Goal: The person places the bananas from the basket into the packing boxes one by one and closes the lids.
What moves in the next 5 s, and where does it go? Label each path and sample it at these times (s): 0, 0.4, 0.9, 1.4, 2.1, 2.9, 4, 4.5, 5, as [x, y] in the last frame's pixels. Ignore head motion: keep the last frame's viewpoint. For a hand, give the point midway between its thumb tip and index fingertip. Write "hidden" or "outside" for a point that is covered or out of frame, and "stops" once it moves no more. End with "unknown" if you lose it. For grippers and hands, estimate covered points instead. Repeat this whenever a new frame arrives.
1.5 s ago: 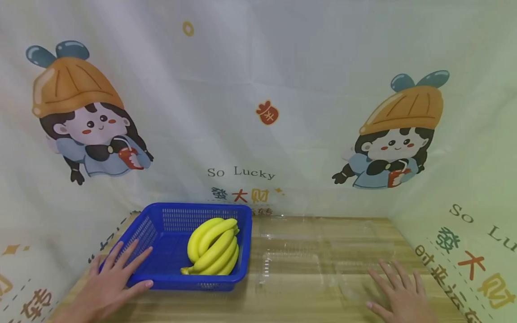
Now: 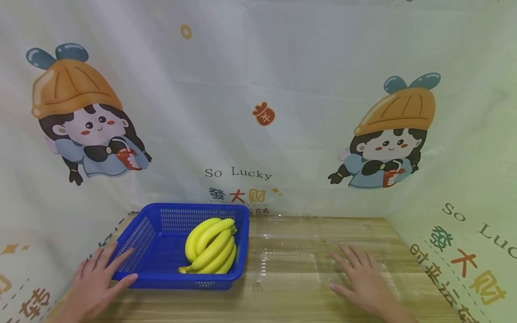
left hand: [139, 253] [132, 251] [123, 246] [116, 248] stops
right hand: [319, 260] [304, 258] [288, 250] [277, 246] [262, 241] [245, 230] [228, 224] [217, 220] [215, 219]

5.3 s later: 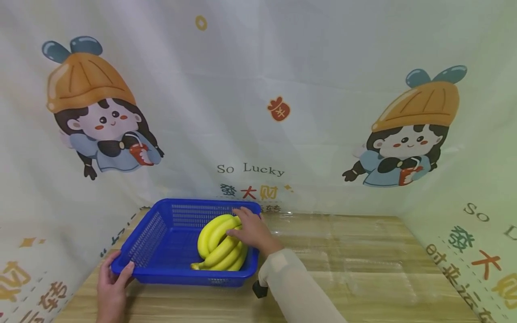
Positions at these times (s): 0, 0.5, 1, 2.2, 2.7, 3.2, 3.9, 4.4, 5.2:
yellow banana bunch: [217, 228] [217, 228] [213, 232] [211, 233] [207, 237] [204, 239] [202, 229] [214, 221] [237, 215]
right hand: [227, 216] [224, 219] [222, 223] [220, 225] [218, 228] [216, 231] [216, 221] [227, 215] [251, 210]

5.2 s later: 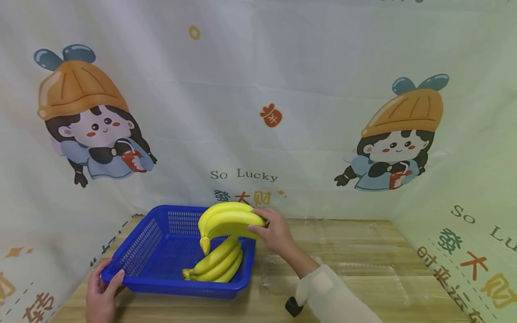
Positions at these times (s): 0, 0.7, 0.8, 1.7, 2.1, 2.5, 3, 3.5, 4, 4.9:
yellow banana bunch: [230, 220] [259, 219] [261, 220] [289, 237] [295, 247] [297, 255] [295, 258] stops
right hand: [244, 215] [270, 217] [273, 218] [299, 234] [303, 243] [305, 251] [304, 255] [304, 255] [308, 255] [314, 243]

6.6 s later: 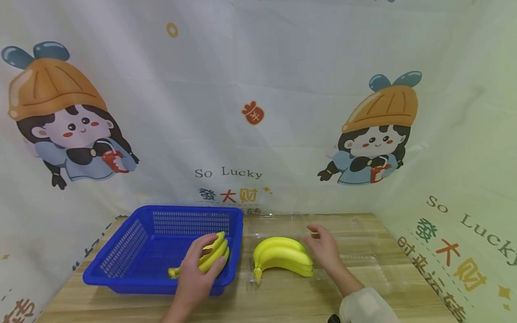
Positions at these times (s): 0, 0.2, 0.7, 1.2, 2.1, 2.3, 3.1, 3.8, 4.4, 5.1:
left hand: [219, 239] [231, 237] [253, 235] [260, 234] [256, 228] [256, 229] [254, 226] [252, 229] [254, 228] [252, 223]

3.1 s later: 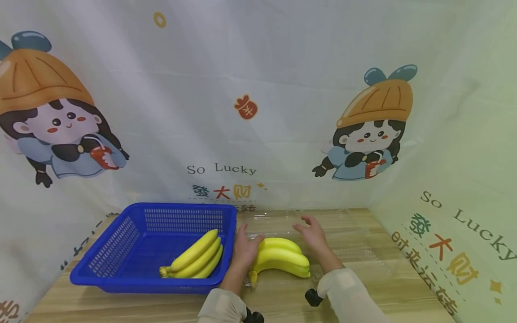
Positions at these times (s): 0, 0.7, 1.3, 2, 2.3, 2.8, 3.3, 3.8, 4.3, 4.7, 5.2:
clear plastic clamshell box: [278, 251] [278, 251] [278, 249] [279, 243] [280, 243] [281, 243] [282, 244] [282, 249] [282, 252] [284, 255] [285, 262]
left hand: [249, 223] [246, 226] [249, 225] [246, 220] [250, 221] [250, 221] [252, 215] [248, 212] [247, 216] [247, 223] [248, 235]
right hand: [290, 216] [289, 218] [290, 218] [297, 215] [299, 215] [297, 214] [301, 209] [305, 206] [308, 208] [312, 218] [315, 232]

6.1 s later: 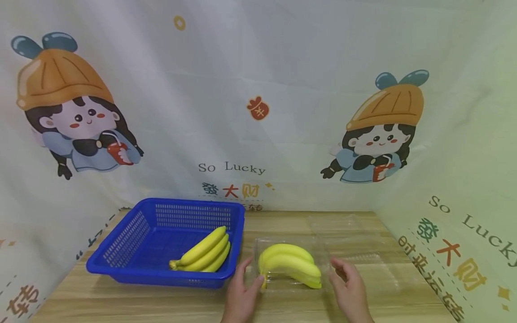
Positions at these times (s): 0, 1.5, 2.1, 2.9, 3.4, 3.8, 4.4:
left hand: [252, 259] [245, 269] [246, 269] [244, 267] [242, 272] [248, 273] [233, 242]
right hand: [318, 257] [316, 271] [316, 272] [321, 270] [320, 267] [314, 263] [296, 244]

